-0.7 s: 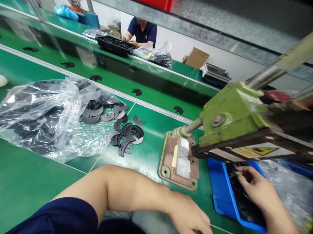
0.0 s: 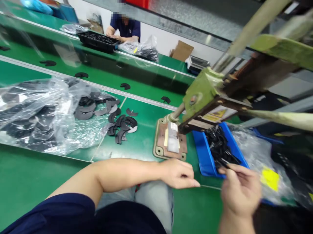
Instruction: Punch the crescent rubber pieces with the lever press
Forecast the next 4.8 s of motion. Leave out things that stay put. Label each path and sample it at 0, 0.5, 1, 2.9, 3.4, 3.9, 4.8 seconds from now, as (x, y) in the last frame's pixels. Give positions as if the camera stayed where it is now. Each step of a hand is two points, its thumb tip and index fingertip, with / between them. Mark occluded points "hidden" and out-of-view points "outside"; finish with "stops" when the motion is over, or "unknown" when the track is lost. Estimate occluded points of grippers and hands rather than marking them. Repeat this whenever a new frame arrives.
press lever handle: (286, 118) (286, 118) (286, 118) (242, 158) (232, 152) (229, 153) (226, 152)
small black strip: (224, 164) (162, 160) (163, 163) (174, 136) (172, 135) stops
black crescent rubber piece: (132, 113) (132, 113) (132, 113) (132, 113) (132, 113) (133, 112) (168, 134)
left hand: (199, 190)/(185, 183) (159, 164)/(162, 160) (160, 167)/(162, 163) (168, 136)/(172, 136) (132, 110)/(134, 103) (129, 116)/(133, 111) (170, 134)/(162, 128)
right hand: (225, 168)/(231, 166) (165, 163)/(163, 158) (166, 167)/(164, 161) (273, 194)/(254, 192) (259, 193)/(241, 187) (256, 193)/(241, 187) (257, 196)/(243, 188)

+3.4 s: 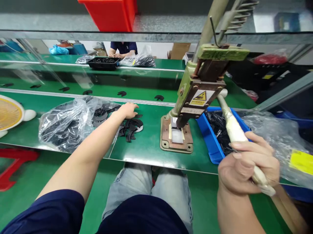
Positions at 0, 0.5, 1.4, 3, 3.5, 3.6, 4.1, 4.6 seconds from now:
black crescent rubber piece: (138, 116) (140, 115) (172, 128) (178, 132) stops
black crescent rubber piece: hidden hidden hidden (122, 108) (138, 109) (148, 120) (165, 123) (172, 123)
left hand: (138, 114)/(139, 108) (137, 119)/(140, 115) (173, 128)/(166, 125) (124, 113)/(124, 108) (137, 112)/(137, 110) (147, 121)/(147, 120) (172, 127)/(167, 127) (174, 127)/(169, 128)

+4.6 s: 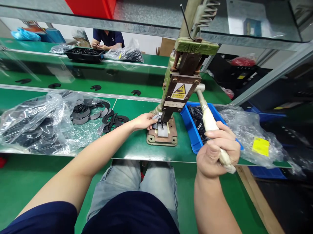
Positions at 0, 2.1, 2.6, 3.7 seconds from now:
press lever handle: (210, 124) hidden (261, 72) (261, 72)
black crescent rubber piece: (162, 126) (163, 146) (156, 145) (192, 128)
black crescent rubber piece: (157, 117) (149, 147) (154, 144) (191, 127)
left hand: (160, 121)/(155, 122) (151, 147)/(149, 150) (154, 151)/(146, 157) (176, 152)/(179, 149)
right hand: (214, 143)/(211, 145) (155, 151)/(158, 146) (156, 157)/(156, 155) (199, 126)/(199, 126)

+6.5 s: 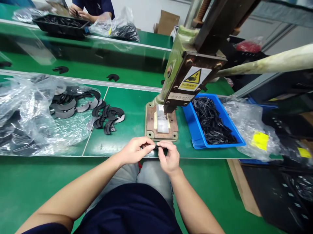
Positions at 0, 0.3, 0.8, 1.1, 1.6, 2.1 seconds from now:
press lever handle: (274, 63) (274, 63) (274, 63) (274, 63) (240, 105) (223, 116)
small black strip: (156, 146) (155, 144) (156, 121) (164, 117) (163, 118) (162, 115)
left hand: (154, 148)/(154, 148) (155, 153)/(156, 144) (157, 123)/(153, 122) (161, 117)/(162, 118) (160, 117)/(162, 115) (130, 112)/(131, 107)
right hand: (160, 149)/(161, 144) (160, 149)/(160, 143) (168, 147)/(170, 140) (277, 132)/outside (303, 130)/(284, 136) (235, 154)/(229, 153)

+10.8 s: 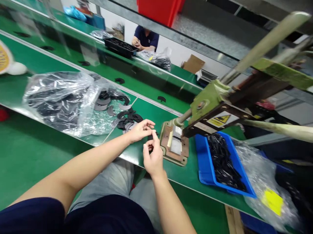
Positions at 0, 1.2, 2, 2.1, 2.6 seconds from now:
press lever handle: (284, 130) (284, 130) outside outside outside
black crescent rubber piece: (151, 137) (151, 137) (163, 137) (168, 138) (173, 135)
left hand: (157, 132)/(156, 126) (157, 133)/(155, 129) (170, 131)/(164, 132) (174, 134)/(170, 132) (177, 137)/(171, 135)
right hand: (148, 145)/(156, 131) (148, 158)/(145, 156) unknown

